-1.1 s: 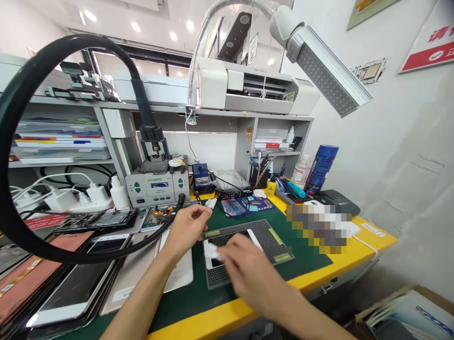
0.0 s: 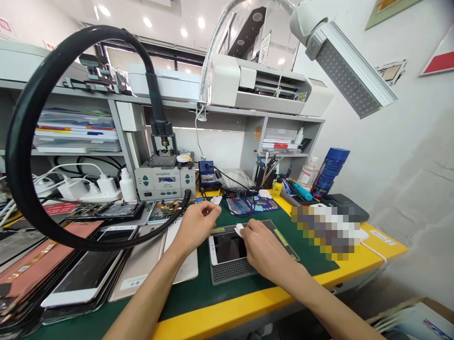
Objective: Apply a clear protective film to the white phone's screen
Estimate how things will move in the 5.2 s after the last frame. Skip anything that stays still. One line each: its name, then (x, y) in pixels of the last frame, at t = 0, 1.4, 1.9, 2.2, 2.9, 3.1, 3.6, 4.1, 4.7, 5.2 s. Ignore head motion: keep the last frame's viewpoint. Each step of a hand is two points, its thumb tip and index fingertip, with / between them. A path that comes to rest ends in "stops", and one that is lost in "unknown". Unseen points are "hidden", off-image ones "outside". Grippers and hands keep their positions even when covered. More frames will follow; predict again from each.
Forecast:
small white cleaning wipe: (240, 230) (259, 228) (253, 231) (253, 231) (237, 234) (223, 245) (223, 278) (255, 226) (259, 239) (270, 270)
right hand: (251, 237)/(246, 244) (266, 226)/(260, 232) (260, 232)/(253, 237) (260, 235)/(256, 242) (251, 243)/(244, 249) (241, 258)/(230, 259) (238, 293)/(219, 282) (261, 226)/(256, 234) (268, 246)/(260, 250) (276, 266)/(272, 280)

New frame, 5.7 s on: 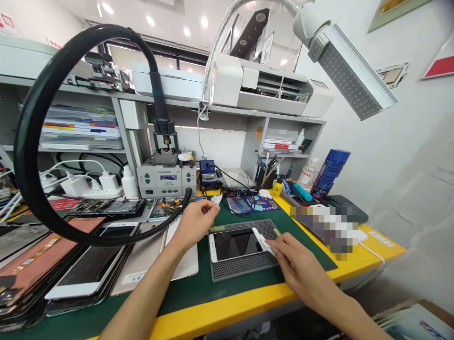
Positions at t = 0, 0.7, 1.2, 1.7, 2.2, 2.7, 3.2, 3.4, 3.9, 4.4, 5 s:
small white cleaning wipe: (264, 243) (242, 244) (208, 260) (258, 236) (231, 248) (257, 225) (254, 230) (253, 236) (245, 245) (242, 244) (252, 237)
right hand: (275, 249)/(263, 248) (257, 266)/(239, 249) (220, 277)/(203, 262) (267, 242)/(257, 241) (243, 273)/(228, 251) (264, 225)/(256, 230) (264, 238)/(257, 246) (266, 247)/(255, 252) (264, 244)/(246, 244) (259, 265)/(238, 248) (258, 262)/(247, 238)

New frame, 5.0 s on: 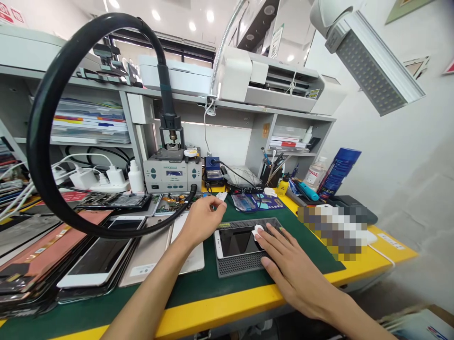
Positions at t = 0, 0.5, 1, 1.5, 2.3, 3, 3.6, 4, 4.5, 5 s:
small white cleaning wipe: (258, 234) (257, 234) (254, 228) (231, 229) (217, 242) (256, 231) (269, 240) (266, 243) (235, 240) (216, 245)
right hand: (264, 260)/(252, 236) (265, 262)/(252, 235) (255, 258)/(250, 230) (230, 261)/(227, 232) (217, 287)/(211, 250) (257, 257)/(251, 234) (270, 274)/(262, 244) (269, 280)/(259, 248) (235, 277)/(229, 244) (215, 286)/(206, 254)

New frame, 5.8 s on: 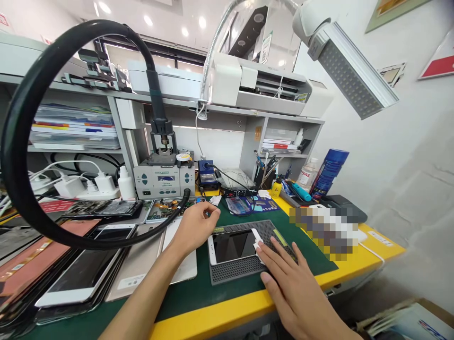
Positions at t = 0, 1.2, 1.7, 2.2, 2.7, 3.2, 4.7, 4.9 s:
small white cleaning wipe: (258, 246) (220, 239) (228, 240) (225, 241) (225, 244) (224, 244) (213, 244) (224, 246)
right hand: (264, 277)/(252, 248) (217, 277)/(214, 246) (226, 270)/(222, 245) (224, 272)/(218, 247) (230, 267)/(220, 254) (229, 262)/(219, 257) (207, 283)/(204, 253) (224, 281)/(218, 252)

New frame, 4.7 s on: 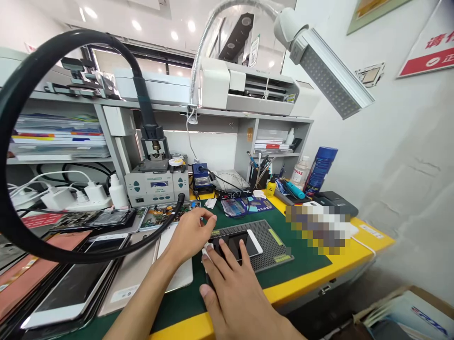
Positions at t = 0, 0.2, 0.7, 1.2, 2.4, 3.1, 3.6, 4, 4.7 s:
small white cleaning wipe: (208, 248) (220, 250) (251, 237) (239, 231) (241, 246) (250, 229) (219, 237) (216, 253) (281, 227)
left hand: (215, 215)/(215, 222) (215, 216)/(215, 223) (216, 218)/(216, 225) (214, 218)/(215, 224) (213, 219)/(214, 225) (212, 217)/(213, 224) (210, 213)/(209, 219) (203, 209)/(201, 215) (202, 223)/(196, 228)
right hand: (203, 289)/(199, 258) (220, 285)/(213, 256) (254, 267)/(247, 241) (236, 259)/(235, 233) (245, 279)/(236, 252) (249, 253)/(245, 230) (215, 268)/(213, 239) (213, 300)/(203, 262) (286, 249)/(269, 226)

